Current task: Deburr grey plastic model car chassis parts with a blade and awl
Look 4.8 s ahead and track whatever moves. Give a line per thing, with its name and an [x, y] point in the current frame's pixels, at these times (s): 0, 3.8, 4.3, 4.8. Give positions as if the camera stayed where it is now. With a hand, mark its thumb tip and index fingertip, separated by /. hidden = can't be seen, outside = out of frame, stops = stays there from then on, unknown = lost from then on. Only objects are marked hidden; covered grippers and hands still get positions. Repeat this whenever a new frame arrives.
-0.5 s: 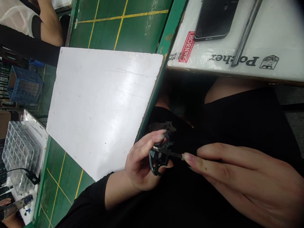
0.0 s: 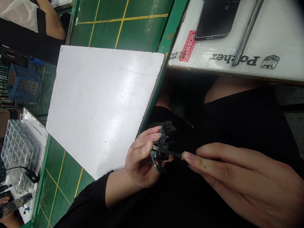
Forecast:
grey plastic model car chassis: [161, 154] [191, 140] [181, 135] [178, 131]
flat blade with yellow taped handle: [181, 156] outside stops
left hand: [169, 159]/[154, 143] [205, 154]/[194, 132] [187, 141]/[182, 119] [178, 136]/[178, 113]

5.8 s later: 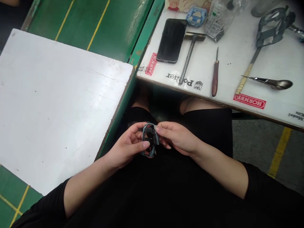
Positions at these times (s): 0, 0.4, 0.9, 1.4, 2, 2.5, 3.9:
grey plastic model car chassis: [150, 140] [147, 136] [144, 135] [148, 138] [144, 135] [146, 137] [149, 138]
left hand: [151, 142]/[151, 126] [148, 136]/[148, 124] [143, 133]/[147, 122] [149, 140]/[149, 124] [143, 134]/[147, 122] [147, 137]/[149, 124] [151, 144]/[150, 125]
right hand: [153, 128]/[160, 138] [153, 125]/[155, 135] [152, 132]/[152, 137] [150, 135]/[152, 142] [153, 134]/[150, 136] [150, 134]/[150, 132] [152, 128]/[159, 138]

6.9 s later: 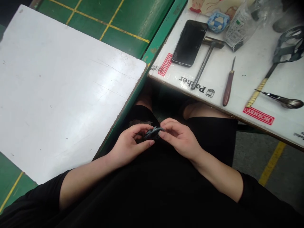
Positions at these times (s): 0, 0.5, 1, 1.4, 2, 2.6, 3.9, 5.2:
grey plastic model car chassis: [153, 132] [152, 134] [155, 133] [155, 136] [158, 137] [156, 137] [153, 136] [156, 134]
left hand: [157, 142]/[154, 129] [154, 140]/[148, 133] [155, 136]/[146, 138] [156, 138]/[148, 138] [154, 131]/[151, 133] [153, 135]/[146, 135] [151, 130]/[145, 133] [158, 139]/[145, 139]
right hand: [158, 133]/[160, 135] [156, 139]/[156, 139] [157, 135]/[158, 136] [156, 138]/[157, 139] [161, 124]/[164, 132] [159, 122]/[162, 132] [159, 124]/[161, 134] [154, 131]/[159, 135]

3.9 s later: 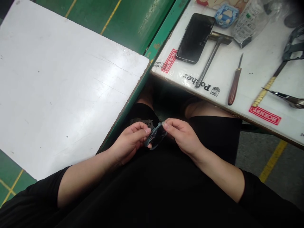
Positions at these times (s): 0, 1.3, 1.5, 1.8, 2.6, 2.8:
left hand: [154, 129]/[147, 132] [160, 138]/[147, 138] [158, 135]/[148, 133] [159, 140]/[158, 130] [154, 127]/[153, 127] [154, 130]/[152, 127]
right hand: [162, 123]/[164, 133] [156, 129]/[161, 134] [159, 126]/[161, 130] [164, 121]/[162, 129] [163, 124]/[161, 131] [163, 124]/[162, 131]

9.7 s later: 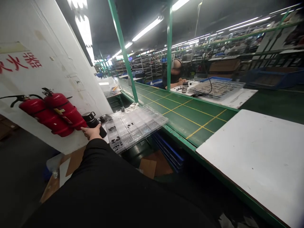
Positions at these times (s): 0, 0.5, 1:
black thermos bottle: [95, 125] [138, 156] outside

